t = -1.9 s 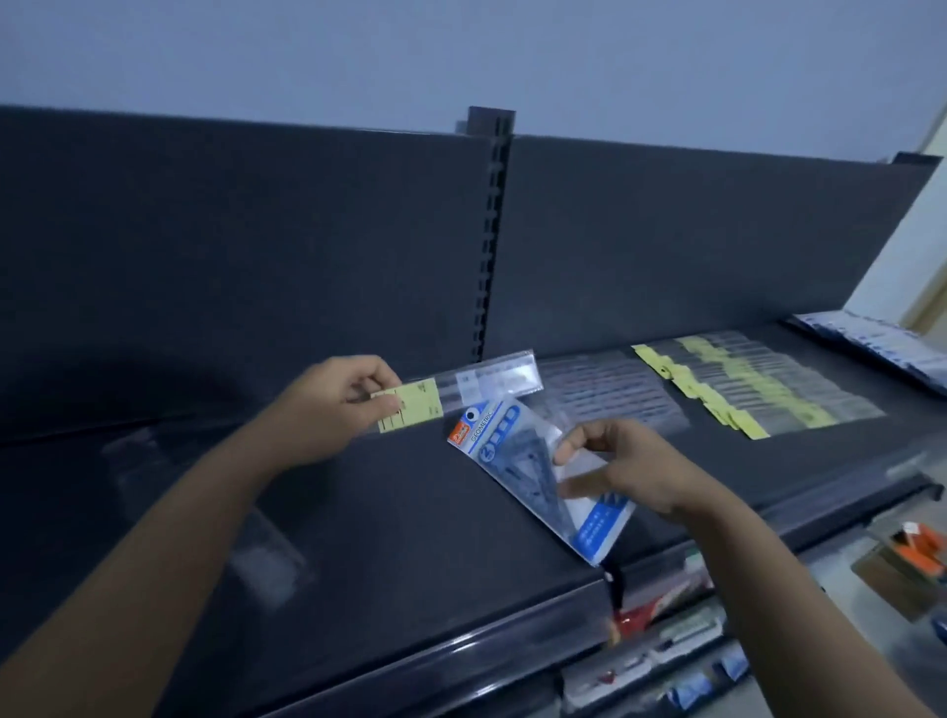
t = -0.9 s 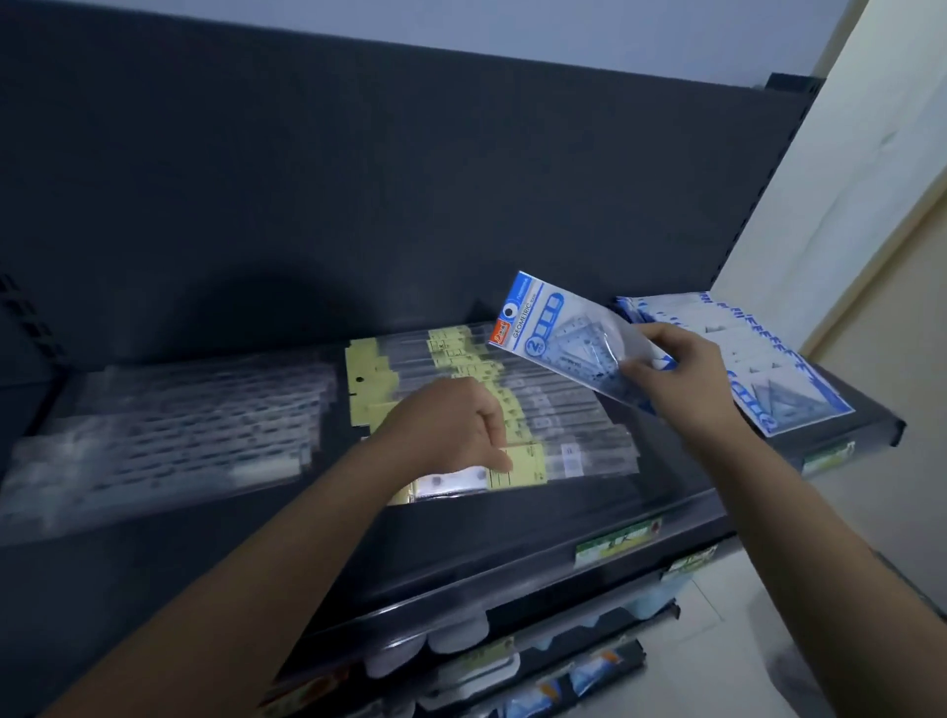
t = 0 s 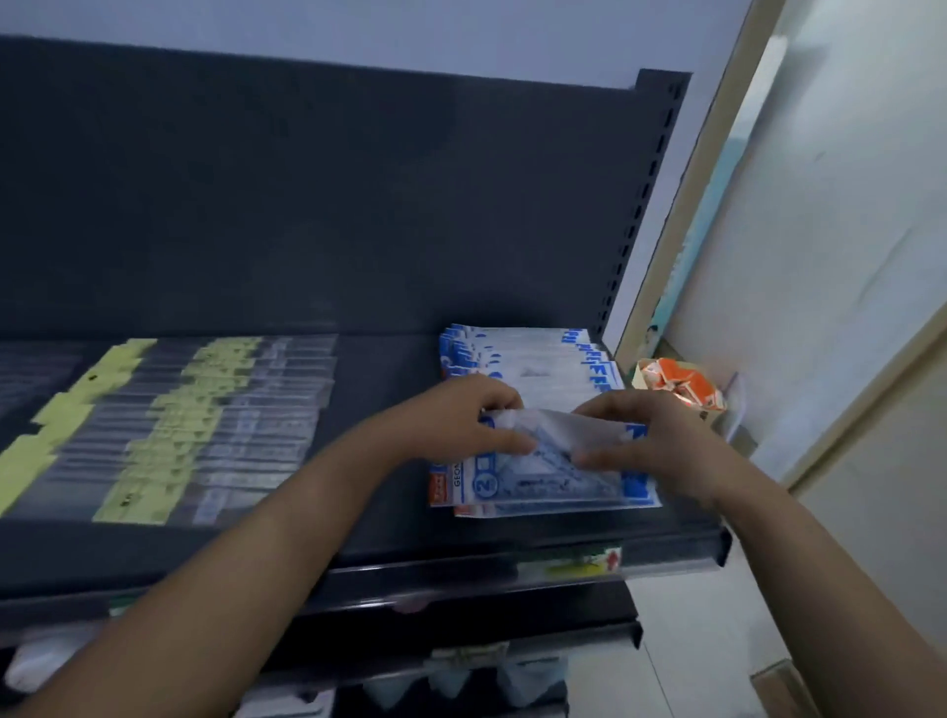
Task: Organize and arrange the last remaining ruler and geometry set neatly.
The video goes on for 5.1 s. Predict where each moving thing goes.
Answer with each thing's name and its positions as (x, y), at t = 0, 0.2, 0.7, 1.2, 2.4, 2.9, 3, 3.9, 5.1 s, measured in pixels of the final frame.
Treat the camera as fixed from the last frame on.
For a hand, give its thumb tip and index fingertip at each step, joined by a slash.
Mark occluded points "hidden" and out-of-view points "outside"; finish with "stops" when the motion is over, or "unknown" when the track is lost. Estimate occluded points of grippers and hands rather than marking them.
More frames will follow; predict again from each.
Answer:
blue and white geometry set packet: (553, 465) (585, 489) (577, 462) (492, 495) hidden hidden hidden hidden hidden
left hand: (537, 442)/(513, 440) (556, 484)/(539, 450) (542, 463)/(513, 413) (25, 508)/(3, 436) outside outside outside outside outside
right hand: (572, 458)/(569, 429) (593, 500)/(594, 453) (555, 462)/(540, 407) (127, 479)/(143, 396) outside outside outside outside outside

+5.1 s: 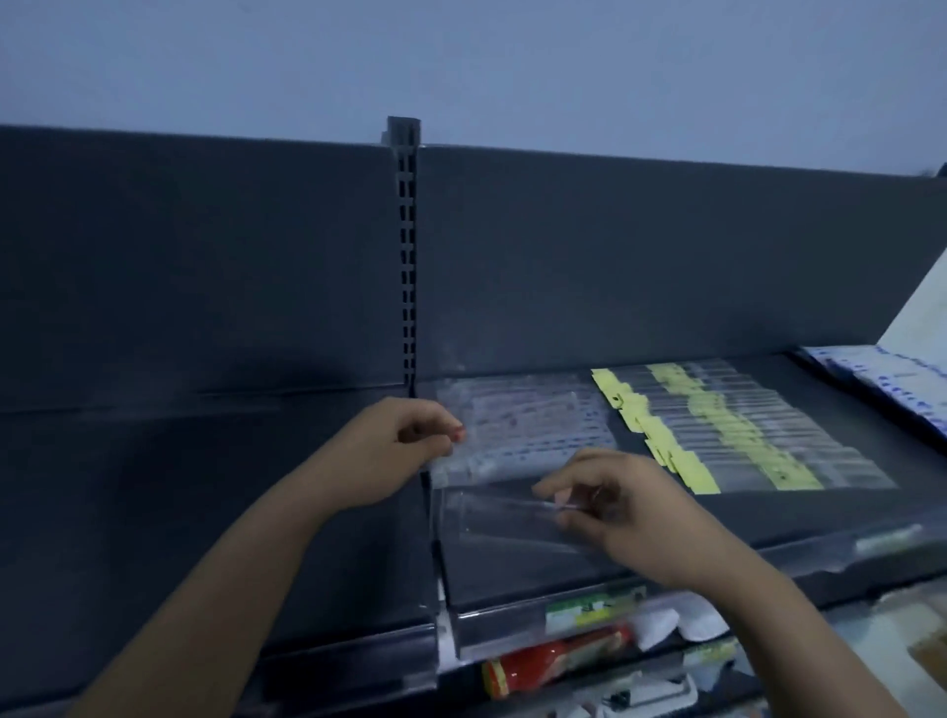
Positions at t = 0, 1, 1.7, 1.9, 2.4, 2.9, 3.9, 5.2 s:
clear ruler in plastic sleeve: (450, 452) (524, 467) hidden hidden hidden hidden hidden hidden
clear ruler in plastic sleeve: (521, 520) (575, 525) hidden hidden hidden hidden hidden hidden
clear ruler in plastic sleeve: (195, 406) (195, 406) (195, 406) (195, 406) (195, 402) (180, 429) (407, 447) (536, 491)
left hand: (453, 439)/(466, 445) (515, 464)/(514, 460) (359, 466)/(357, 438) (289, 446)/(283, 409) (162, 407)/(186, 390) (168, 439)/(156, 420) (373, 449)/(378, 439) (501, 458)/(469, 406)
right hand: (555, 517)/(530, 499) (612, 516)/(603, 501) (475, 451)/(465, 440) (368, 438)/(360, 424) (219, 400)/(240, 376) (214, 430)/(219, 407) (467, 448)/(465, 442) (582, 488)/(617, 419)

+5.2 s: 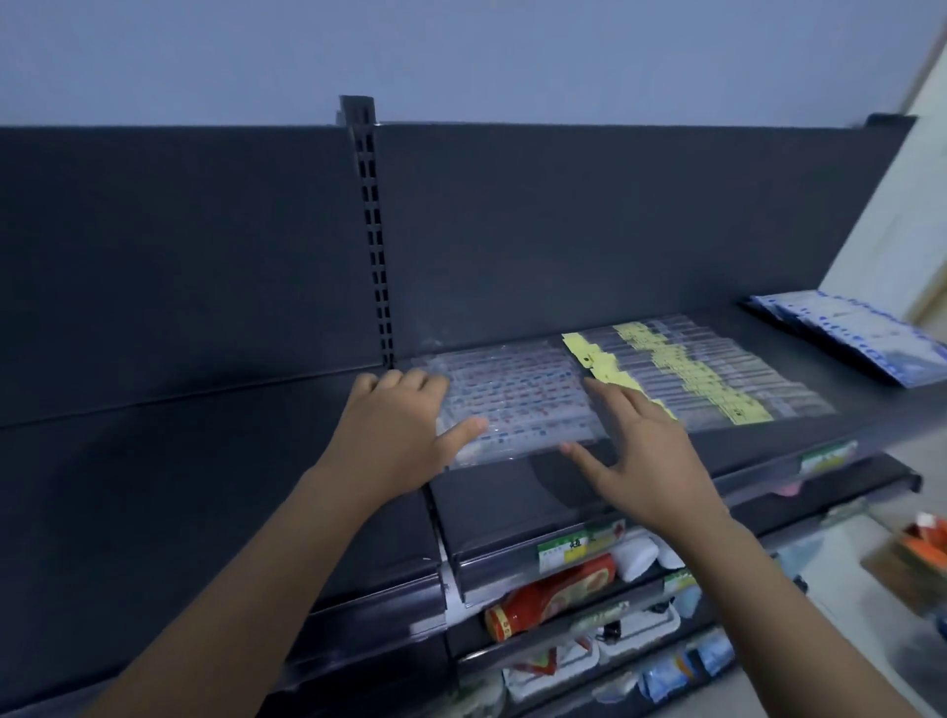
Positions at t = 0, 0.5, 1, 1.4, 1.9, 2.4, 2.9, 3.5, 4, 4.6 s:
stack of blue and white geometry set packets: (858, 332) (858, 332) (858, 332) (858, 332) (858, 332) (858, 332) (864, 342) (832, 324) (806, 313) (792, 312)
left hand: (483, 418)/(449, 375) (792, 459)/(715, 394) outside outside outside/(898, 295) (895, 320)/(837, 303) (936, 364)/(836, 310) (883, 340)/(794, 287) (856, 316)/(766, 277) (806, 328)/(735, 291)
right hand: (559, 438)/(586, 373) (887, 470)/(903, 421) outside outside outside (916, 308)/(896, 284) (942, 365)/(866, 291) (897, 342)/(850, 267) (866, 321)/(810, 266) (865, 319)/(818, 265)

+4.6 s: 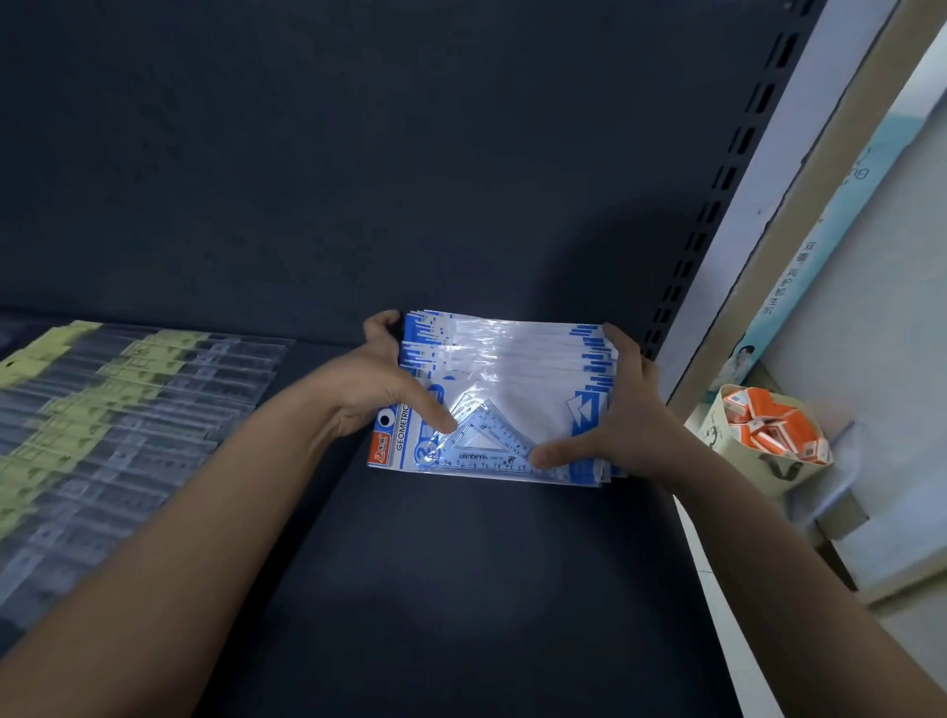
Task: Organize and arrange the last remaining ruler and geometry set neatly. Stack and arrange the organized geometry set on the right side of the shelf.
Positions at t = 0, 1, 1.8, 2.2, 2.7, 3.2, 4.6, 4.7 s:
stack of blue and white geometry set packets: (500, 397) (521, 368) (523, 377) (523, 382) (511, 422) (510, 468) (450, 446) (453, 445)
left hand: (443, 434)/(412, 328) (465, 427)/(464, 340) (480, 398)/(478, 339) (448, 280)/(493, 322) (451, 371)/(464, 346) (418, 585)/(512, 371) (509, 446)/(491, 412) (497, 470)/(485, 413)
right hand: (534, 461)/(596, 322) (545, 435)/(643, 292) (564, 430)/(582, 354) (585, 350)/(587, 335) (659, 331)/(583, 371) (507, 507)/(508, 367) (472, 442)/(510, 421) (474, 455)/(511, 425)

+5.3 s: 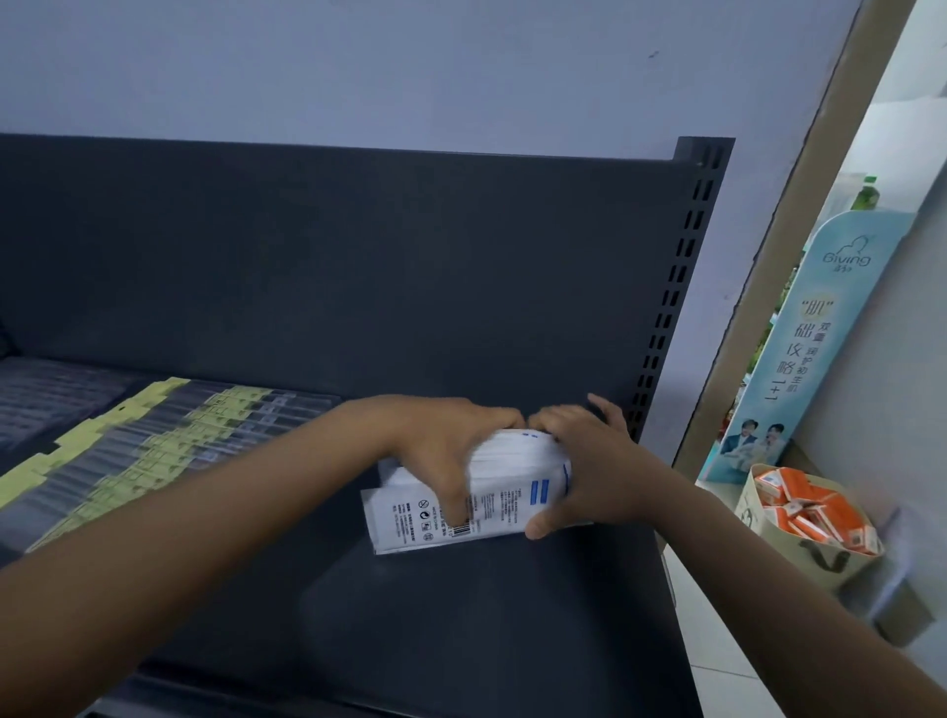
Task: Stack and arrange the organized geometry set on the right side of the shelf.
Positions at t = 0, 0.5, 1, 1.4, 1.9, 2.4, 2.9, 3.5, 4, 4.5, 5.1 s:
blue and white geometry set packet: hidden hidden hidden hidden hidden hidden hidden hidden (460, 409) (496, 408) hidden
stack of blue and white geometry set packets: (488, 489) (489, 474) (492, 463) (498, 461) (499, 457) (478, 438) (506, 474) (494, 489) (467, 501) (459, 494) (454, 487)
left hand: (464, 526)/(519, 449) (435, 528)/(440, 429) (436, 513)/(455, 441) (451, 512)/(467, 433) (461, 506)/(480, 424) (449, 500)/(436, 430) (528, 627)/(503, 481) (445, 505)/(460, 435) (411, 364)/(404, 367) (453, 387)/(464, 386) (361, 521)/(441, 441)
right hand: (525, 533)/(522, 448) (536, 524)/(541, 447) (536, 525)/(539, 412) (541, 512)/(544, 422) (536, 511)/(534, 442) (503, 461)/(572, 474) (442, 456)/(481, 447) (492, 516)/(476, 457) (537, 550)/(508, 473) (520, 543)/(497, 458) (528, 513)/(503, 436)

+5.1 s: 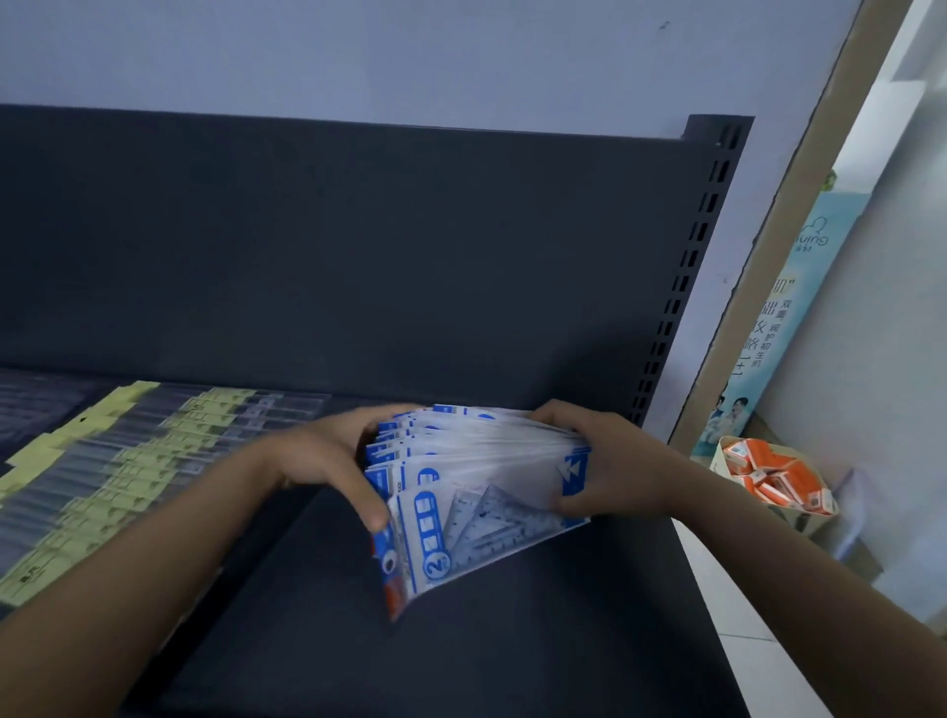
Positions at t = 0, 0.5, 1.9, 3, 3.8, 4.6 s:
stack of blue and white geometry set packets: (473, 489) (495, 503) (509, 446) (525, 453) (509, 493) (508, 506)
left hand: (381, 533)/(456, 440) (426, 563)/(472, 441) (453, 496)/(449, 392) (501, 496)/(480, 398) (512, 488)/(488, 420) (475, 414)/(463, 409)
right hand: (551, 510)/(520, 432) (562, 513)/(561, 453) (555, 509)/(558, 419) (534, 484)/(583, 390) (518, 479)/(549, 424) (588, 403)/(588, 412)

